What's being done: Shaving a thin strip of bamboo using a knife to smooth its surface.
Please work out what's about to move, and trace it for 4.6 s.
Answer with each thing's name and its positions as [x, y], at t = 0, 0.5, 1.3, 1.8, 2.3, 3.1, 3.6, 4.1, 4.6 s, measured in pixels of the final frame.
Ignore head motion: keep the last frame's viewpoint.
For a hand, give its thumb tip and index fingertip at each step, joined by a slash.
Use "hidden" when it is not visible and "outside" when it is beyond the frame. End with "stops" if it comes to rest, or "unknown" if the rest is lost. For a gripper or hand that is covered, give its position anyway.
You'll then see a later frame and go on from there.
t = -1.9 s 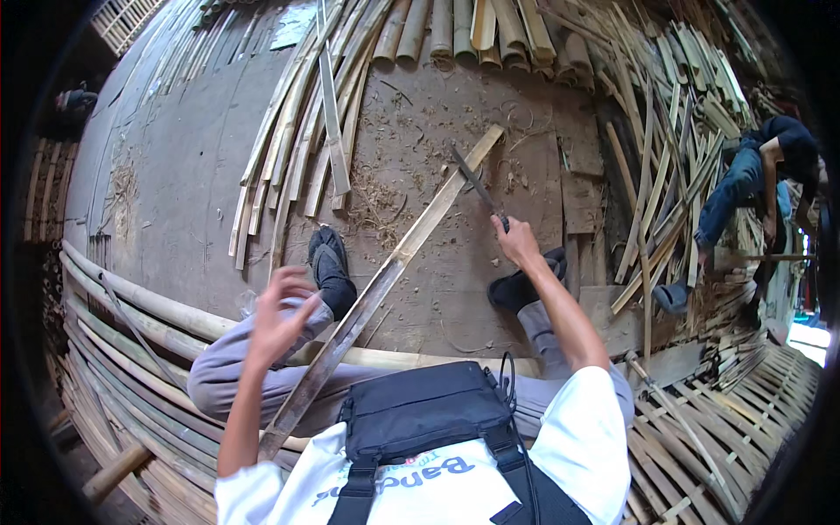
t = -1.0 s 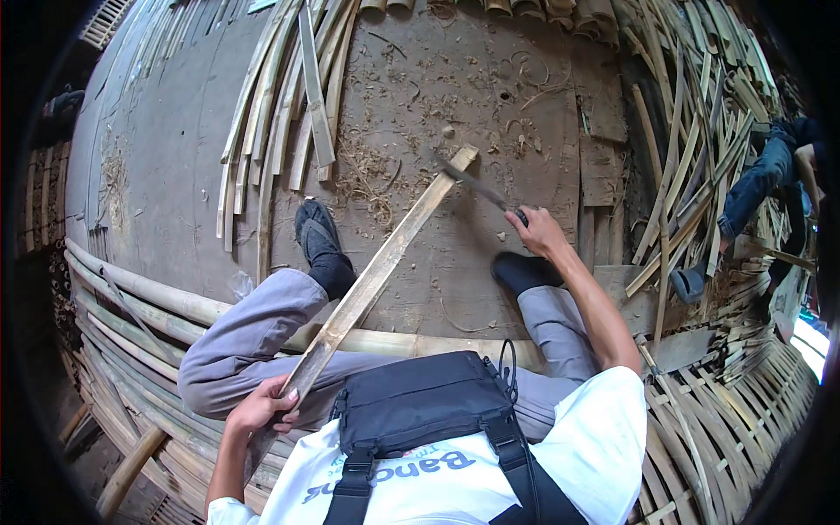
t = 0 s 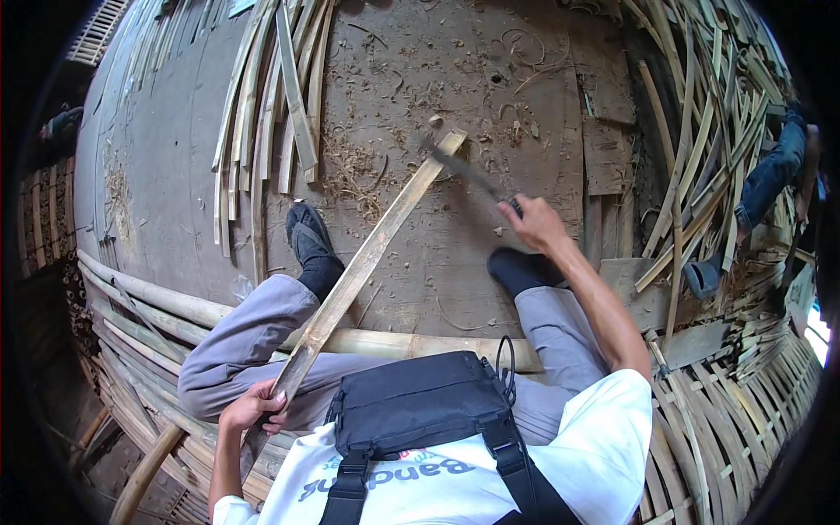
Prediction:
long bamboo strip: [369, 256] [368, 256] [366, 257] [369, 258] [371, 260] [226, 215] [227, 178] [244, 186] [243, 180]
large dark-handled knife: [475, 179] [443, 201] [498, 156] [479, 168] [464, 172] [453, 200] [449, 210] stops
left hand: [287, 399]/[287, 397] [288, 398]/[286, 400] [287, 393]/[283, 396] [287, 400]/[281, 404] [291, 405]/[289, 407] [60, 288]/[76, 241] [53, 233]/[69, 192] [62, 249]/[87, 195] [34, 248]/[61, 185]
right hand: [501, 209]/[518, 213] [495, 212]/[512, 209] [520, 196]/[536, 199] [512, 192]/[529, 195] [492, 205]/[510, 212] [467, 234]/[475, 235] [450, 241]/[454, 243] stops

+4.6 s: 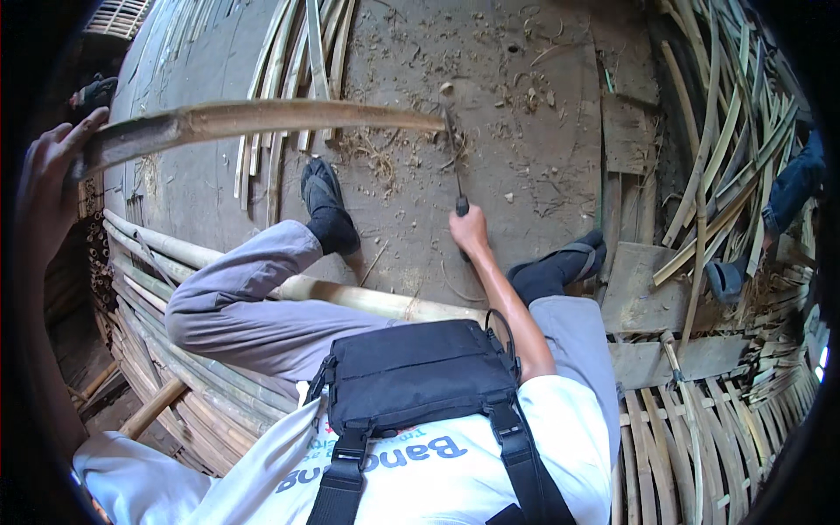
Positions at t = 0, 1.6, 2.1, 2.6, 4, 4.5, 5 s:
long bamboo strip: [239, 118] [174, 143] [168, 144] [161, 146] [135, 207] [211, 177] [202, 177]
large dark-handled knife: [458, 173] [383, 158] [429, 162] [444, 167] [473, 169] [446, 160] [446, 169]
right hand: [448, 205]/[455, 211] [383, 201]/[394, 202] [434, 197]/[442, 199] [439, 201]/[445, 207] [470, 191]/[478, 189] [456, 204]/[460, 207] [451, 214]/[454, 220]

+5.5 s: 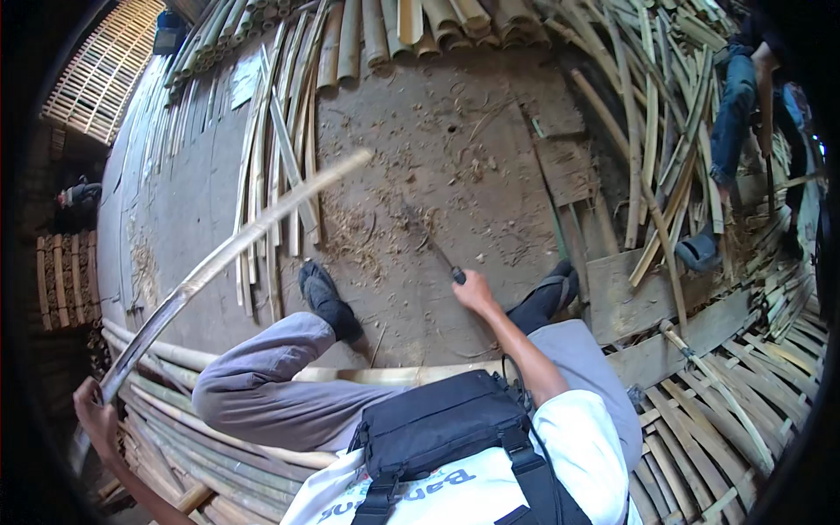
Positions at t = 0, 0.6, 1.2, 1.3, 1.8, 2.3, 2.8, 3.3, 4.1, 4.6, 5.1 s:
long bamboo strip: [217, 262] [270, 192] [285, 172] stops
large dark-handled knife: [437, 249] [446, 255] [475, 212] [515, 202] [470, 174] [457, 180] stops
short bamboo stick: hidden hidden hidden hidden outside outside outside outside outside outside [522, 14]
left hand: [102, 397]/[93, 386] [280, 284]/[270, 282] [240, 376]/[251, 356] [229, 390]/[230, 361] [211, 401]/[191, 374] [227, 256]/[220, 256] [282, 256]/[272, 265] [318, 232]/[306, 242] [320, 268]/[307, 283] [313, 258]/[297, 270] [330, 240]/[314, 246]
right hand: [452, 285]/[457, 280] [461, 295]/[468, 289] [516, 244]/[523, 236] [544, 232]/[550, 224] [492, 202]/[504, 197] [486, 78]/[485, 70] outside [492, 16]/[478, 5] outside outside [486, 167]/[490, 157]

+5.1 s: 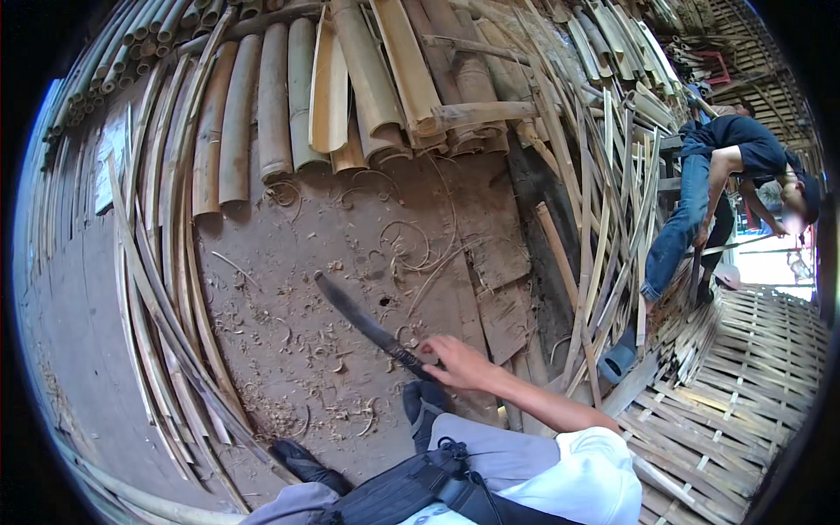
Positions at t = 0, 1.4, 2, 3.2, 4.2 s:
left hand: [289, 471]/[263, 461] outside unknown
right hand: [434, 361]/[435, 343] outside [685, 475]/[656, 475] unknown

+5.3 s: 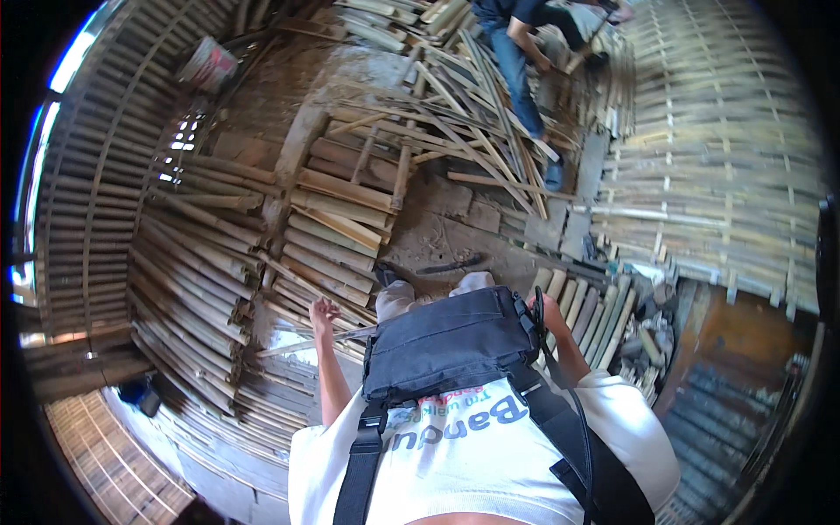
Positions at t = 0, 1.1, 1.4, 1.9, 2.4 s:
left hand: [312, 297]/[325, 305] [460, 389]/[461, 390] [471, 371]/[480, 371] [552, 360]/[546, 365] [554, 330]/[551, 338]
right hand: [531, 302]/[529, 300] [597, 309]/[597, 309] [602, 309]/[602, 308] [584, 284]/[590, 276] [608, 253]/[617, 258]

